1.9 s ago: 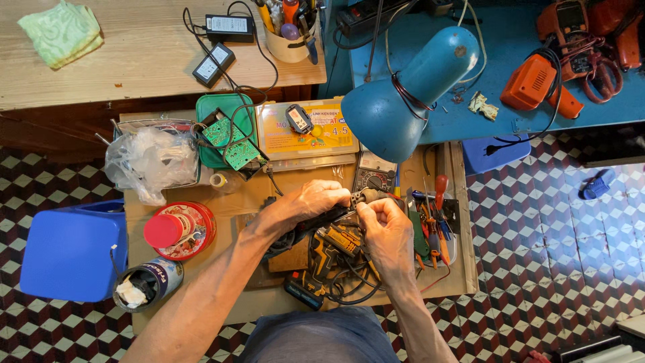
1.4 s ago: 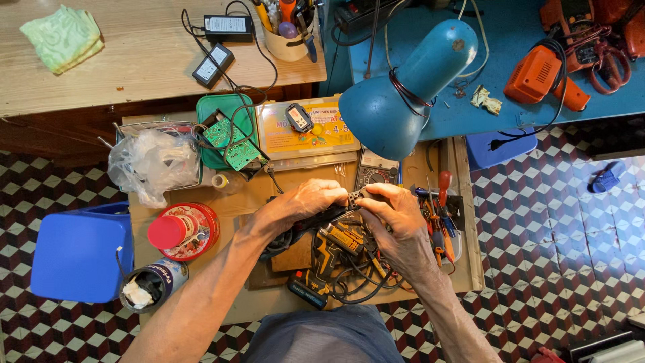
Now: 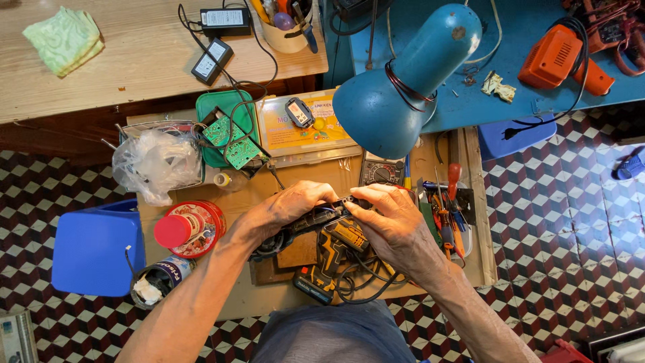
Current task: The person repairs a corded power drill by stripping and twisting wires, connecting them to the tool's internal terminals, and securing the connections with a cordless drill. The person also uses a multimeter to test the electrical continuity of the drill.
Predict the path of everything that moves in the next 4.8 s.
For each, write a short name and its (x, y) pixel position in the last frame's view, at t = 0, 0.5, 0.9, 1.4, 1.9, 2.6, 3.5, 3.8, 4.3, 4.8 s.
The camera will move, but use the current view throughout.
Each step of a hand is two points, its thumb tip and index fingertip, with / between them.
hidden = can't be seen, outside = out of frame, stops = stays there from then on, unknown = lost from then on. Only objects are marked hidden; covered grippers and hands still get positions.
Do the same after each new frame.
left hand: (329, 202)/(336, 206) (330, 205)/(337, 207) (338, 195)/(332, 209) (335, 189)/(329, 204) (334, 189)/(330, 204) (335, 191)/(330, 205) (338, 193)/(331, 203) (335, 193)/(330, 205) (336, 196)/(330, 205) (350, 199)/(339, 209)
right hand: (359, 224)/(349, 205) (352, 222)/(344, 203) (358, 215)/(350, 198) (351, 207)/(345, 206) (353, 207)/(346, 205) (350, 207)/(344, 210) (345, 204)/(342, 199) (343, 203)/(344, 198) (341, 203)/(339, 196) (467, 94)/(474, 87)

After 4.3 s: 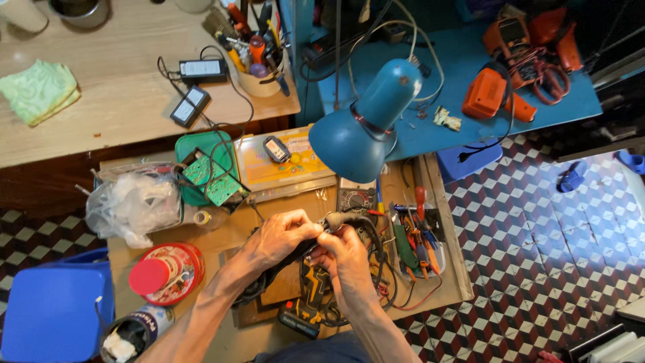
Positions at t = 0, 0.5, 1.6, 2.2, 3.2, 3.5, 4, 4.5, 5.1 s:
dark corded power drill: (281, 263) (296, 260) (285, 254) (282, 258) (281, 251) (282, 252) (283, 251) stops
left hand: (317, 227)/(313, 236) (331, 229)/(321, 240) (324, 220)/(316, 231) (327, 221)/(318, 231) (321, 212)/(314, 225) (322, 213)/(314, 224) (321, 210)/(315, 222) stops
right hand: (323, 234)/(321, 227) (427, 129)/(432, 123) (338, 230)/(337, 220) (329, 229)/(337, 229) (329, 231)/(325, 216) (327, 225)/(328, 218) (325, 219)/(331, 220) (331, 221)/(329, 205) (333, 234)/(340, 238)

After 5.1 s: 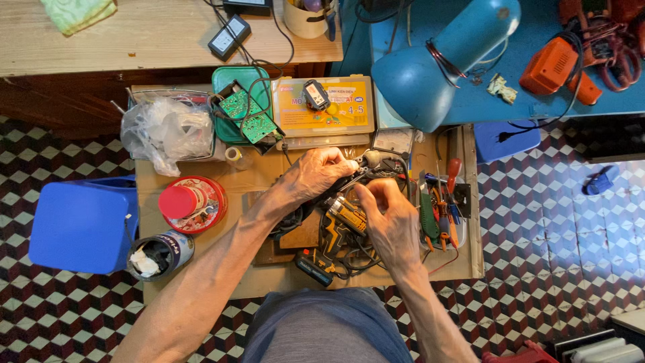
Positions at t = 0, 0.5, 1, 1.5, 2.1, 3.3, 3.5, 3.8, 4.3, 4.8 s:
yellow and black cordless drill: (335, 232) (335, 235) (335, 235) (400, 301) (534, 286) (533, 276) (532, 276) (530, 277) (544, 230) (538, 225)
left hand: (354, 165)/(345, 176) (352, 169)/(344, 180) (360, 169)/(352, 179) (367, 169)/(358, 180) (368, 180)/(354, 188) (371, 184)/(356, 188) stops
right hand: (365, 194)/(370, 199) (331, 242)/(346, 244) (320, 236)/(320, 235) (377, 313)/(388, 287) (499, 302)/(507, 274) (494, 287)/(500, 268) (495, 288)/(503, 269) (494, 290)/(502, 272) (504, 255)/(508, 242) (496, 245)/(500, 229)

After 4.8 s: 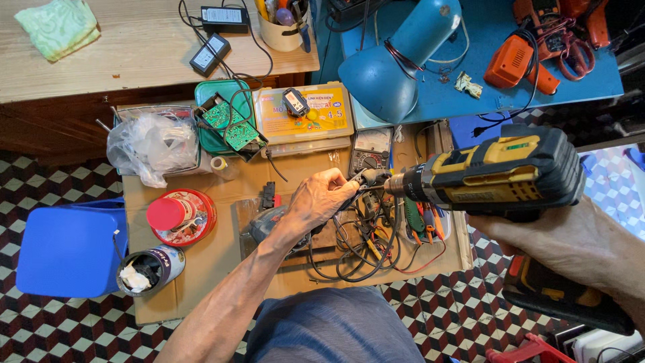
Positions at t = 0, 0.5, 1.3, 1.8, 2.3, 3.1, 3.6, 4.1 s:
dark corded power drill: (300, 214) (301, 214) (302, 213) (304, 216) (324, 219) (327, 217) (315, 211) (304, 219)
yellow and black cordless drill: (509, 197) (506, 200) (466, 203) (543, 227) (508, 146) (492, 135) (529, 192) (487, 225)
left hand: (356, 186)/(344, 191) (357, 186)/(344, 191) (360, 188)/(348, 195) (355, 187)/(342, 199) (366, 188)/(352, 204) (365, 190)/(352, 204) (346, 166)/(344, 165) (353, 171)/(346, 148)
right hand: (477, 224)/(480, 210) (473, 228)/(470, 210) (460, 236)/(437, 208) (499, 254)/(496, 223) (492, 143)/(493, 135) (475, 130)/(473, 128) (503, 195)/(505, 180) (459, 233)/(458, 211)

